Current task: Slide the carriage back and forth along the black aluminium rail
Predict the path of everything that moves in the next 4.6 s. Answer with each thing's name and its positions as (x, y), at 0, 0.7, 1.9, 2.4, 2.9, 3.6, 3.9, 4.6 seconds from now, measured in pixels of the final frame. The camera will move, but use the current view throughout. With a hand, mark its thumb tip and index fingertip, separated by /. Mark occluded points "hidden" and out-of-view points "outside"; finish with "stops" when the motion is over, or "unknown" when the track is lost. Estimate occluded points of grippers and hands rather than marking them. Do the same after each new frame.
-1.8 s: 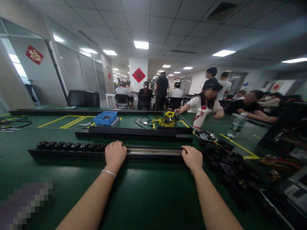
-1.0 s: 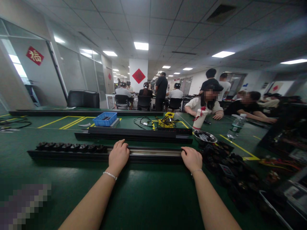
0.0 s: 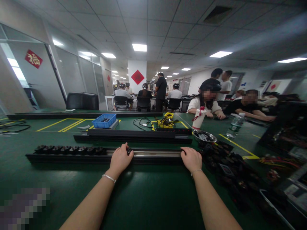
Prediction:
black wheeled carriage: (129, 151) (132, 152) (136, 152) (140, 152) (143, 152) (144, 152) (146, 152) (149, 152)
left hand: (131, 151)/(128, 146) (133, 150)/(133, 148) (137, 153)/(135, 147) (139, 155)/(138, 148) (143, 158)/(141, 148) (143, 158)/(142, 151) (143, 158)/(143, 151) (143, 160)/(145, 152)
right hand: (184, 152)/(180, 149) (184, 152)/(181, 149) (185, 153)/(182, 150) (185, 153)/(182, 149) (185, 153)/(182, 149) (186, 153)/(182, 149) (186, 153)/(182, 149) (159, 156)/(155, 147)

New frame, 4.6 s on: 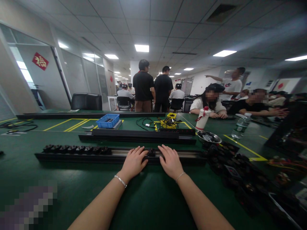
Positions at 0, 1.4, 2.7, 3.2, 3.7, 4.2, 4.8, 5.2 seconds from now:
black wheeled carriage: (152, 153) (156, 153) (162, 152) (169, 151) (171, 151) (175, 151) (177, 150) (179, 150)
right hand: (162, 156)/(158, 147) (156, 156)/(156, 152) (161, 154)/(161, 149) (166, 153)/(166, 152) (167, 153)/(170, 146) (172, 153)/(174, 147) (174, 153)/(176, 147) (175, 153)/(177, 146)

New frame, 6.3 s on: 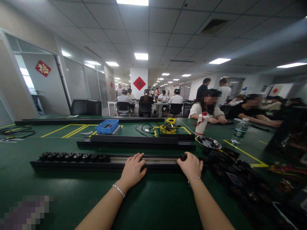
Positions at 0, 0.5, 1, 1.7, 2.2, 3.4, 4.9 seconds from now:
black wheeled carriage: (185, 157) (186, 159) (190, 158) (195, 159) (195, 159) (199, 159) (204, 160)
right hand: (181, 159)/(185, 154) (182, 159)/(185, 156) (185, 159)/(191, 154) (190, 159)/(195, 155) (190, 159)/(197, 155) (194, 159)/(199, 155) (199, 159)/(204, 157)

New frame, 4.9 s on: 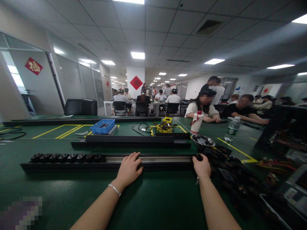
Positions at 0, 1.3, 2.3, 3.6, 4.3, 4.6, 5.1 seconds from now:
black wheeled carriage: (199, 158) (215, 158) hidden hidden hidden hidden hidden
black wheeled carriage: (100, 158) (100, 158) hidden (111, 156) (118, 156) (120, 156) (122, 156)
left hand: (141, 167)/(142, 164) (141, 167)/(143, 163) (112, 155)/(110, 151) (114, 155)/(112, 151) (122, 155)/(120, 151) (124, 155)/(122, 151) (125, 155)/(124, 152)
right hand: (194, 157)/(199, 155) (210, 159)/(221, 154) (191, 158)/(188, 153) stops

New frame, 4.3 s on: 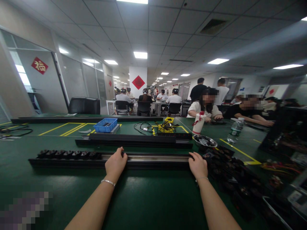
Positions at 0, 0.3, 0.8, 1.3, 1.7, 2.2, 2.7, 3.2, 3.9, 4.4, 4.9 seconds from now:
black wheeled carriage: (121, 154) (123, 154) (125, 154) (129, 155) (131, 155) (133, 155) (135, 156) (136, 156) (141, 156) (143, 156) (145, 156)
left hand: (124, 153)/(123, 150) (126, 154)/(125, 150) (127, 154)/(126, 150) (132, 156)/(131, 150) (134, 156)/(132, 149) (137, 158)/(132, 150) (138, 159)/(133, 150) (140, 159)/(134, 150) (142, 160)/(139, 154) (142, 160)/(141, 154) (142, 162)/(143, 155)

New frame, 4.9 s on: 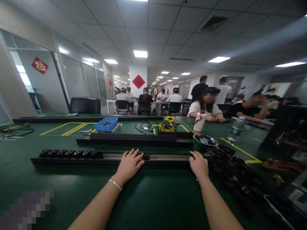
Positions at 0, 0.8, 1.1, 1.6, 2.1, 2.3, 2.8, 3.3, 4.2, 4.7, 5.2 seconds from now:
black wheeled carriage: (145, 155) (146, 156) (147, 156) (149, 155) (151, 155) (152, 155) (156, 155) (156, 155) (159, 155) stops
right hand: (193, 157)/(190, 153) (193, 157)/(191, 153) (173, 158)/(168, 150) (153, 168)/(147, 156) (153, 169)/(147, 158) (153, 169)/(148, 158) (153, 168)/(152, 159) (154, 167)/(152, 158) (157, 167)/(155, 159) (158, 166)/(156, 159) (160, 166)/(156, 159)

